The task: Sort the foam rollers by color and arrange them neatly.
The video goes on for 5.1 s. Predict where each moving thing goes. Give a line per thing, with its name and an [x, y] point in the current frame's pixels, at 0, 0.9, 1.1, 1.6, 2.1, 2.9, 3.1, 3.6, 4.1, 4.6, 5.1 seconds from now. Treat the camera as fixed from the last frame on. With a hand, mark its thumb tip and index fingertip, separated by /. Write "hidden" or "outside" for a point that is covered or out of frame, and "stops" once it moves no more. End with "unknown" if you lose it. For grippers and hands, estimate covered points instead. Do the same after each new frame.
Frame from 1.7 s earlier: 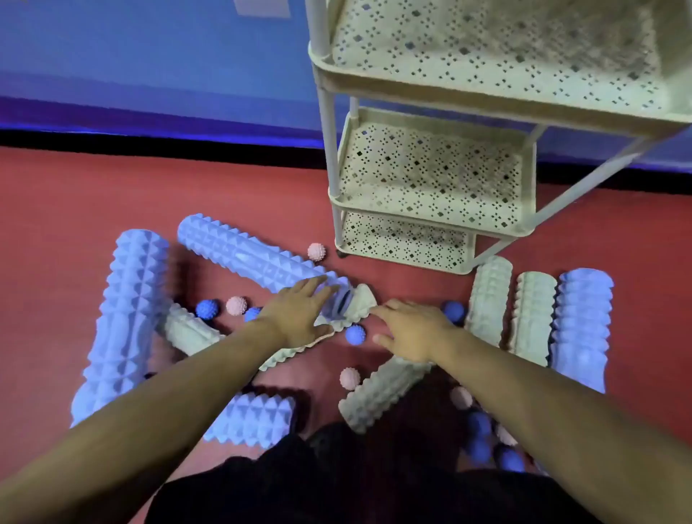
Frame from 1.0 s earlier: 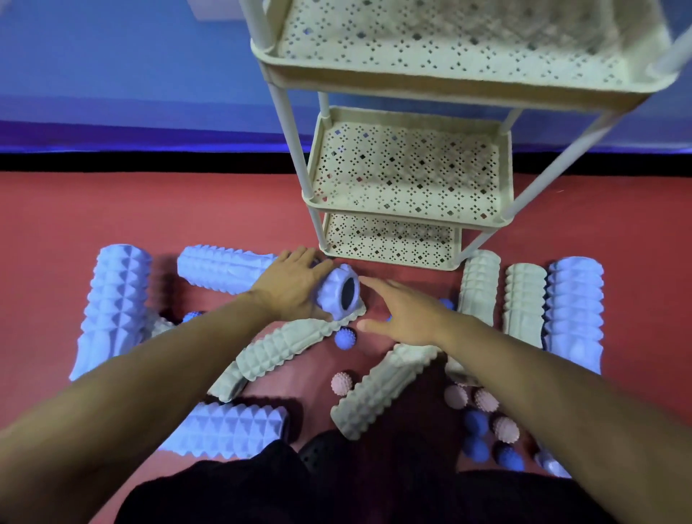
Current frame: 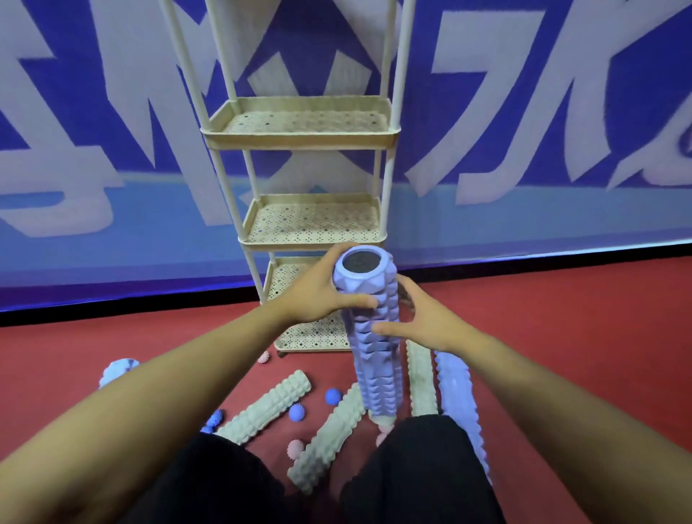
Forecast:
blue foam roller: [373, 330] [472, 336] [494, 351] [486, 376] [464, 357] stops
blue foam roller: [117, 374] [117, 374] [117, 374] [117, 374] [117, 374] [117, 374] [117, 374] [92, 440] [100, 452] [105, 398] [129, 346]
left hand: [375, 303]/[365, 250] [431, 285]/[414, 278] [435, 318]/[420, 312] [425, 362]/[410, 352] [418, 369]/[405, 356] [280, 337]/[272, 318] [219, 356]/[210, 336] [116, 452]/[86, 452] [119, 477]/[72, 493] [111, 417]/[83, 426] [139, 360]/[120, 343]
right hand: [369, 329]/[381, 275] [448, 353]/[462, 331] [466, 356]/[489, 343] [477, 379]/[504, 374] [442, 410]/[469, 382] [316, 333]/[316, 301] [256, 348]/[255, 316] [195, 391]/[192, 361] [202, 399]/[199, 372] [195, 370]/[193, 338] [237, 327]/[239, 275]

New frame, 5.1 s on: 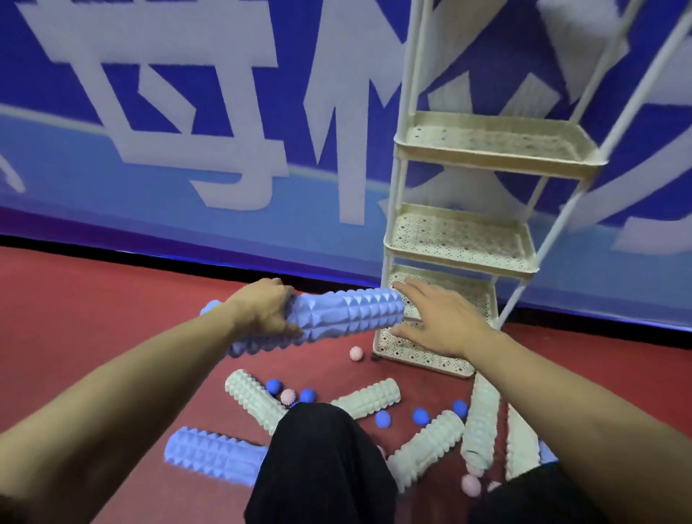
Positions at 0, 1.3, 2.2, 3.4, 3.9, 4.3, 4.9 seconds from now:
blue foam roller: [303, 319] [679, 438] [595, 477] [590, 482] stops
blue foam roller: [222, 457] [222, 457] [222, 457] [222, 457] [240, 480] [239, 487] [284, 349]
left hand: [301, 332]/[286, 313] [588, 363]/[579, 322] [506, 388]/[491, 368] [295, 408]/[292, 393] [278, 487]/[288, 451] [278, 495]/[292, 459] [298, 357]/[293, 331]
right hand: [390, 328]/[395, 279] [659, 426]/[686, 414] [588, 446]/[628, 458] [355, 358]/[350, 334] [331, 385]/[324, 364] [349, 382]/[344, 365] [359, 323]/[360, 300]

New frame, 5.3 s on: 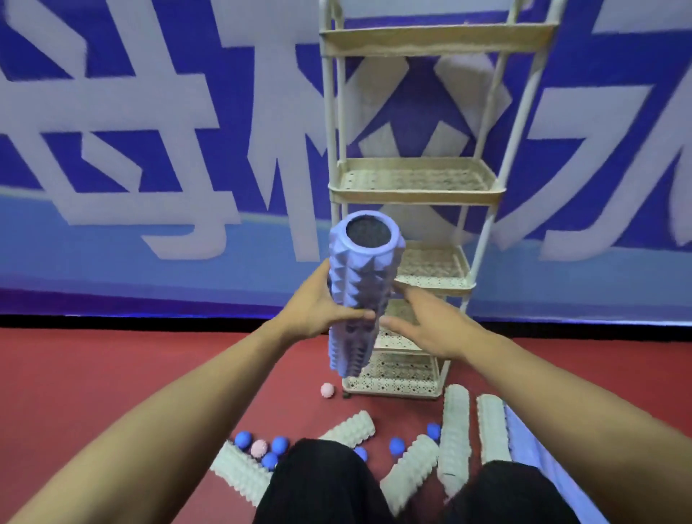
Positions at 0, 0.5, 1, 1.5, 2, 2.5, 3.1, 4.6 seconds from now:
blue foam roller: [360, 297] [540, 309] [626, 405] [659, 494] [632, 520] [627, 505] stops
white foam roller: [455, 434] [455, 434] [455, 434] [455, 434] [455, 434] [455, 434] [456, 433] [465, 419]
left hand: [374, 314]/[362, 271] [572, 298]/[547, 275] [629, 346]/[613, 350] [545, 405]/[537, 394] [514, 430]/[503, 420] [477, 430]/[470, 418] [422, 442]/[413, 435] [440, 462]/[448, 447]
right hand: [378, 317]/[383, 283] [561, 368]/[586, 280] [639, 420]/[650, 388] [634, 464]/[677, 478] [618, 505]/[635, 506] [580, 453]/[585, 444] [452, 455]/[466, 460] [456, 447]/[480, 430]

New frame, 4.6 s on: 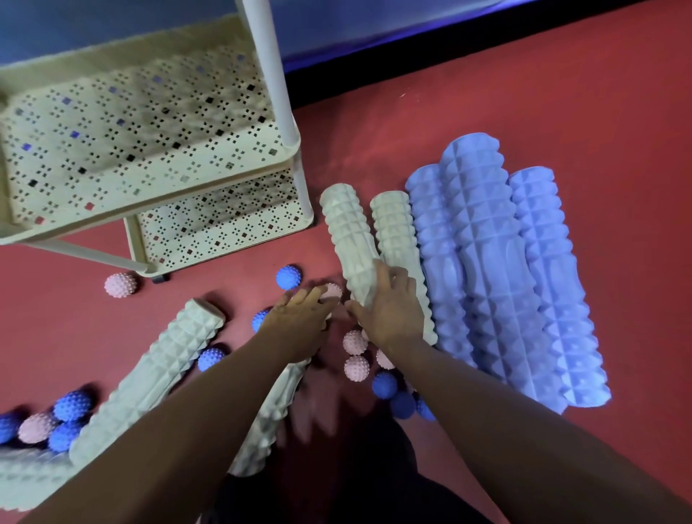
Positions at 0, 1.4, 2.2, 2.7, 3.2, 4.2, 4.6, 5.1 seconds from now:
white foam roller: [355, 248] [361, 259] [343, 279] stops
white foam roller: [276, 400] [276, 400] [276, 400] [271, 382] [270, 373] [392, 276] stops
white foam roller: [148, 381] [148, 381] [148, 381] [148, 381] [148, 381] [148, 381] [146, 379] [201, 360]
left hand: [327, 327]/[337, 298] [349, 312]/[350, 297] [303, 322]/[298, 308] [287, 395]/[260, 360] [287, 380]/[268, 361] [197, 345]/[165, 320] [187, 366]/[149, 362] [211, 335]/[197, 345]
right hand: [347, 302]/[379, 260] [359, 329]/[365, 297] [339, 332]/[337, 296] [272, 374]/[265, 330] [299, 333]/[319, 322] [365, 280]/[404, 268] [343, 296]/[358, 258] [297, 300]/[304, 285]

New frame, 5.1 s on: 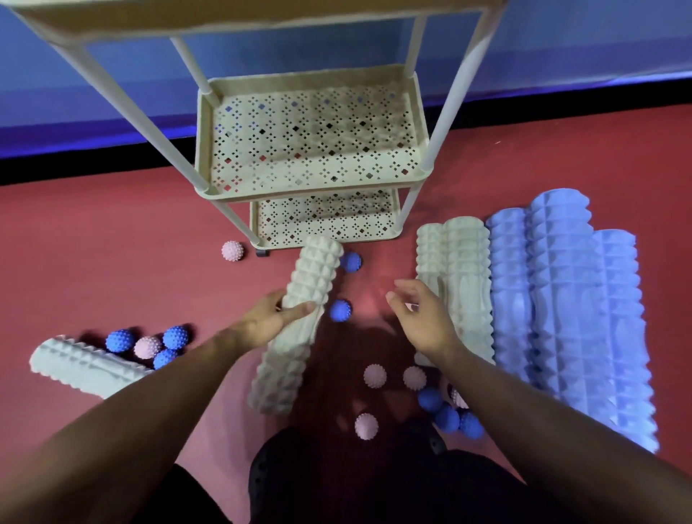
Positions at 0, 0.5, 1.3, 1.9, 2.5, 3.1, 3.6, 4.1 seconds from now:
white foam roller: [296, 324] [358, 323] [398, 309] [396, 313] [392, 310] [388, 310] [398, 309] [395, 313]
left hand: [315, 305]/[300, 311] [374, 296]/[359, 302] [395, 323]/[389, 309] [402, 347]/[381, 346] [389, 335]/[377, 374] [399, 317]/[380, 311] [397, 323]/[387, 291] [274, 286]/[270, 264]
right hand: [389, 294]/[394, 284] [411, 283]/[396, 306] [390, 314]/[397, 307] [400, 326]/[393, 352] [392, 357]/[396, 365] [405, 324]/[403, 342] [410, 316]/[415, 317] [326, 293]/[320, 243]

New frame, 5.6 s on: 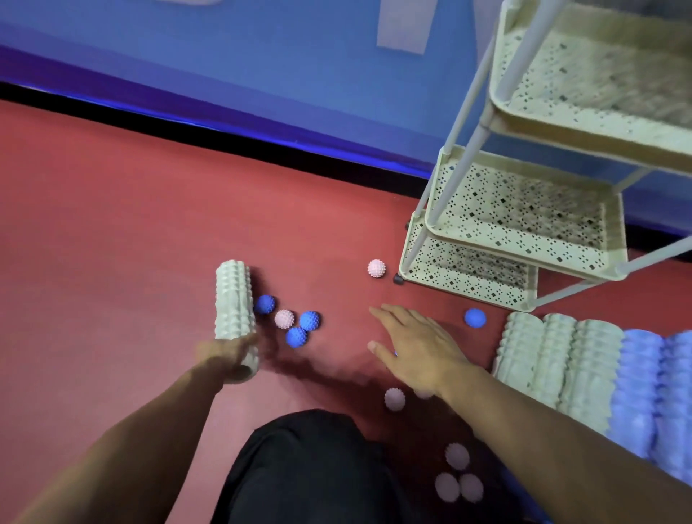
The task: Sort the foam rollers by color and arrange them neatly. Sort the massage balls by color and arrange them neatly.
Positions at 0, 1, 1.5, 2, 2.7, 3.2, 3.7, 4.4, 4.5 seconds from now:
white foam roller: [236, 319] outside [660, 429] [557, 386] [552, 376] stops
left hand: [261, 335]/[241, 349] [660, 486]/outside [624, 382]/[634, 311] [475, 365]/[472, 337] [469, 367]/[467, 342] [512, 429]/[489, 374] [371, 448]/[351, 400] [314, 335]/[296, 308] [320, 338]/[303, 312]
right hand: [372, 336]/[372, 299] outside [657, 453]/[688, 430] [545, 375]/[563, 395] [543, 380]/[562, 366] [575, 430]/[581, 384] [465, 448]/[468, 395] [370, 375]/[377, 354] [370, 375]/[376, 353]

